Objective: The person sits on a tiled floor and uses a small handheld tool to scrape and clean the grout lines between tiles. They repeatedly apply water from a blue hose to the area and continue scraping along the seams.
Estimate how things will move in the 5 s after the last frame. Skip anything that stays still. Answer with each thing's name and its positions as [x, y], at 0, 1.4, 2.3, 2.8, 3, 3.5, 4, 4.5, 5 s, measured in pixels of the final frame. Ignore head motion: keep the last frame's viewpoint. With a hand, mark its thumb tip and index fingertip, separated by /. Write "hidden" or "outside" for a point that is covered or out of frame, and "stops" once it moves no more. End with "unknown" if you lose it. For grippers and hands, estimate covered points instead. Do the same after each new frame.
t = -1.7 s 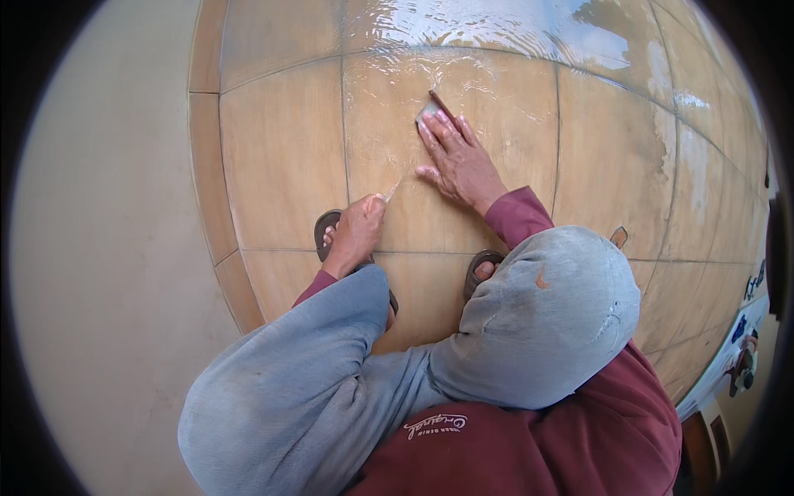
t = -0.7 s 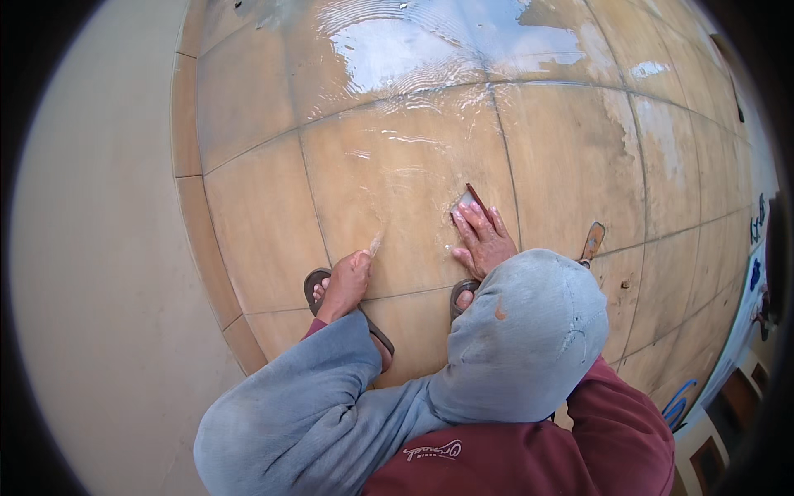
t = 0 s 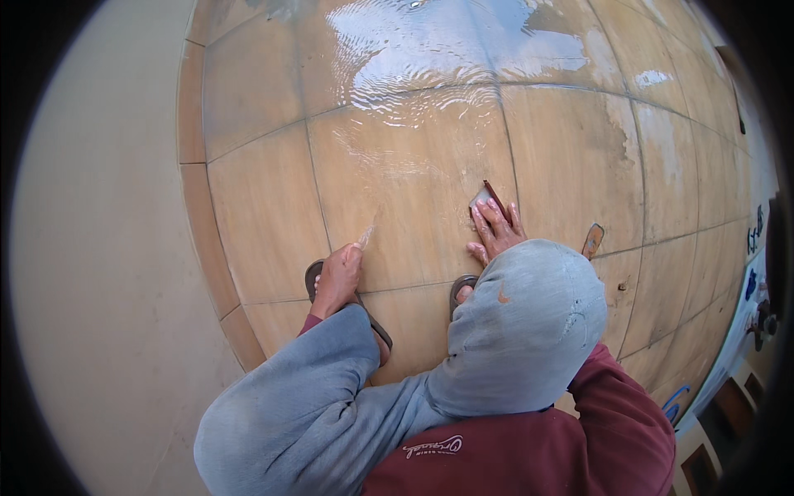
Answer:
small red-brown scrub brush: [486, 202] [521, 97] [526, 193] [508, 88] [593, 100] [606, 211] [594, 230] [583, 261] [614, 191]
blue water hose: hidden hidden hidden [344, 237] [350, 229] [345, 201] [336, 197] [314, 257] [298, 311]
left hand: [357, 246]/[355, 267] [367, 215]/[364, 240] [429, 121]/[418, 131] [417, 109]/[408, 122] [425, 113]/[415, 121] [411, 102]/[401, 115] [402, 94]/[390, 110] [334, 103]/[333, 116] [278, 145]/[277, 157]
right hand: [471, 230]/[474, 200] [491, 120]/[511, 97] [498, 236]/[513, 195] [482, 123]/[496, 93] [555, 99]/[579, 91] [572, 215]/[597, 207] [560, 240]/[585, 228] [564, 273]/[579, 260] [627, 210]/[629, 203]

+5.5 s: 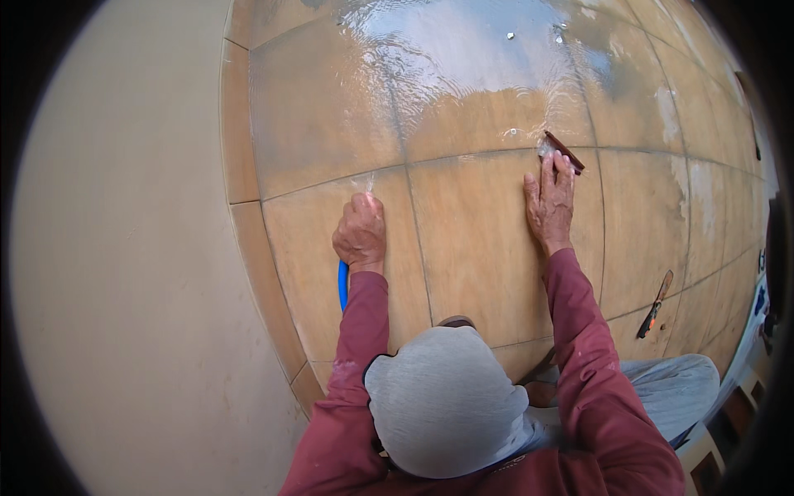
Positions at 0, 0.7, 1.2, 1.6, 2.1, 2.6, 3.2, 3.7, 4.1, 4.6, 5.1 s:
small red-brown scrub brush: [560, 153] [518, 138] [526, 141] [499, 163] [502, 157] [415, 155] [482, 86] [390, 101] [377, 17] [292, 101] [278, 131]
blue water hose: [344, 283] [330, 283] [333, 282] [330, 286] [328, 284] [325, 286] [325, 289] [325, 293] [328, 289] [326, 296] [325, 298]
left hand: [368, 196]/[364, 209] [352, 201]/[345, 213] [357, 203]/[350, 214] [355, 204]/[348, 215] [353, 206]/[347, 214] [348, 209]/[345, 216] [346, 210]/[343, 221] [346, 216]/[342, 224] [353, 220]/[349, 227] stops
right hand: [526, 177]/[547, 154] [480, 165]/[504, 142] [481, 166]/[507, 142] [473, 202]/[483, 167] [508, 185]/[496, 162] [437, 164]/[427, 162] [476, 111]/[480, 100] [389, 139]/[388, 110] [364, 46]/[377, 32] [295, 139]/[295, 118] [284, 154]/[280, 141]

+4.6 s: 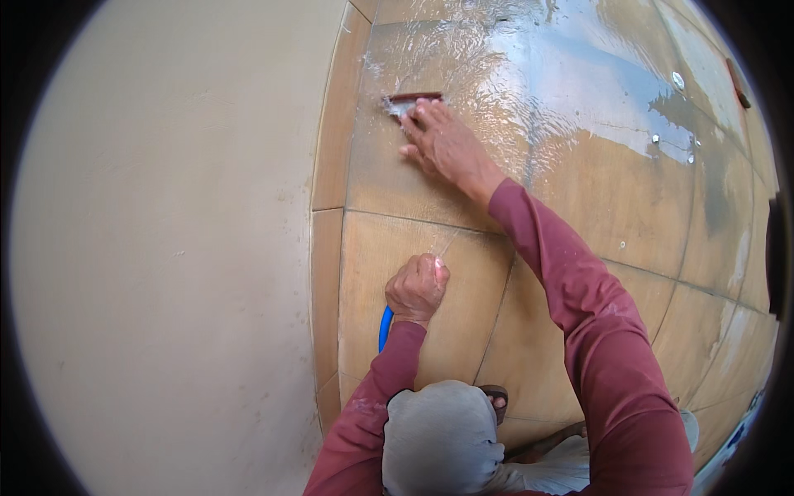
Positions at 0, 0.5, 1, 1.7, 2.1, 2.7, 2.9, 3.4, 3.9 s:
small red-brown scrub brush: [411, 105] [385, 135] [451, 149] [394, 198] [370, 195] [375, 144] [384, 67] [372, 86] [357, 64]
blue water hose: [385, 326] [383, 329] [384, 333] [363, 307] [364, 308] [365, 304] stops
left hand: [437, 262]/[431, 263] [439, 258]/[434, 262] [437, 250]/[427, 251] [379, 283]/[355, 263] [381, 283]/[358, 261] [384, 286]/[360, 263] stops
right hand: [402, 151]/[408, 124] [386, 164]/[384, 146] [458, 179]/[446, 155] [396, 251]/[392, 213] [366, 230]/[361, 201] [371, 195]/[361, 168] [392, 96]/[380, 76] [372, 101]/[375, 87] [356, 72]/[352, 52]

